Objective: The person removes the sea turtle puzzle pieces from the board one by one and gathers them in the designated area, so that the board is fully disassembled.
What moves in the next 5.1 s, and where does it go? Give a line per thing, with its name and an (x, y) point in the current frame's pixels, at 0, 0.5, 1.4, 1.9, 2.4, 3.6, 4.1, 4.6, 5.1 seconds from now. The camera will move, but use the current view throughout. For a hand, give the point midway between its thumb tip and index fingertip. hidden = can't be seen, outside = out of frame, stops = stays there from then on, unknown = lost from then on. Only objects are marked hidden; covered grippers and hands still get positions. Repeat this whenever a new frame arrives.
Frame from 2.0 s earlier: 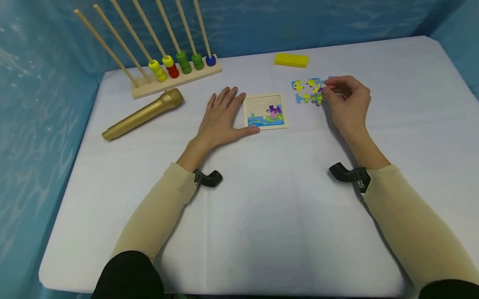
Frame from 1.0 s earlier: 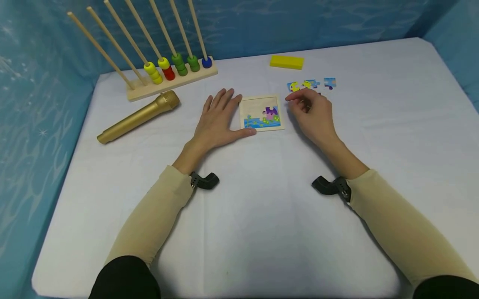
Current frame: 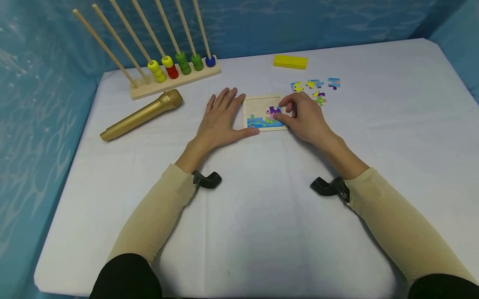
purple and pink puzzle piece: (275, 111) (274, 111) (276, 111) (277, 109) (290, 96) (339, 97) stops
right hand: (286, 110) (286, 110) (284, 112) (284, 110) (297, 94) (358, 92) (344, 92) (289, 108) (271, 119)

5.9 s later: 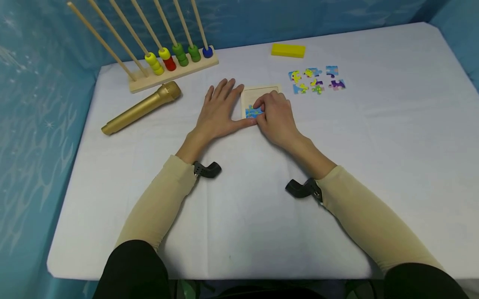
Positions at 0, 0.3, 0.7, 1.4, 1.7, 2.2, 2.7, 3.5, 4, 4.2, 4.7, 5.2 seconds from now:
blue corner puzzle piece: (251, 113) (251, 113) (251, 113) (252, 112) (252, 112) (251, 112) (251, 111) (252, 113) (254, 115) (254, 112) (271, 95) (302, 103)
right hand: (267, 111) (267, 111) (267, 111) (267, 111) (268, 110) (268, 110) (267, 109) (268, 109) (266, 113) (264, 111) (284, 95) (315, 98)

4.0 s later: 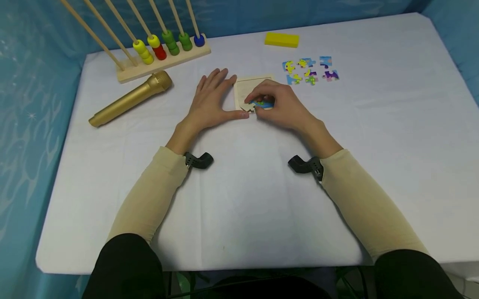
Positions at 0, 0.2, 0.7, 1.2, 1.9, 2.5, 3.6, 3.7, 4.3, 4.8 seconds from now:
blue corner puzzle piece: (248, 106) (247, 104) (265, 86) (296, 94) stops
right hand: (259, 104) (257, 103) (277, 86) (309, 90) (308, 96) (291, 96) (273, 103) stops

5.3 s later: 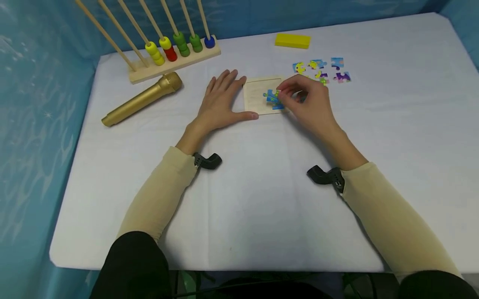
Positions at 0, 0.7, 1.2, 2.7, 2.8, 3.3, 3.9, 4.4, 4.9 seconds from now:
blue and green edge puzzle piece: (272, 97) (329, 93) stops
pink, green and blue corner puzzle piece: (278, 105) (278, 105) (278, 105) (278, 103) (278, 102) (280, 101) (319, 86) (347, 92) (347, 92)
right hand: (289, 92) (346, 85) (337, 91) (288, 102) (288, 102) (292, 99) (333, 81) (366, 80) (369, 77)

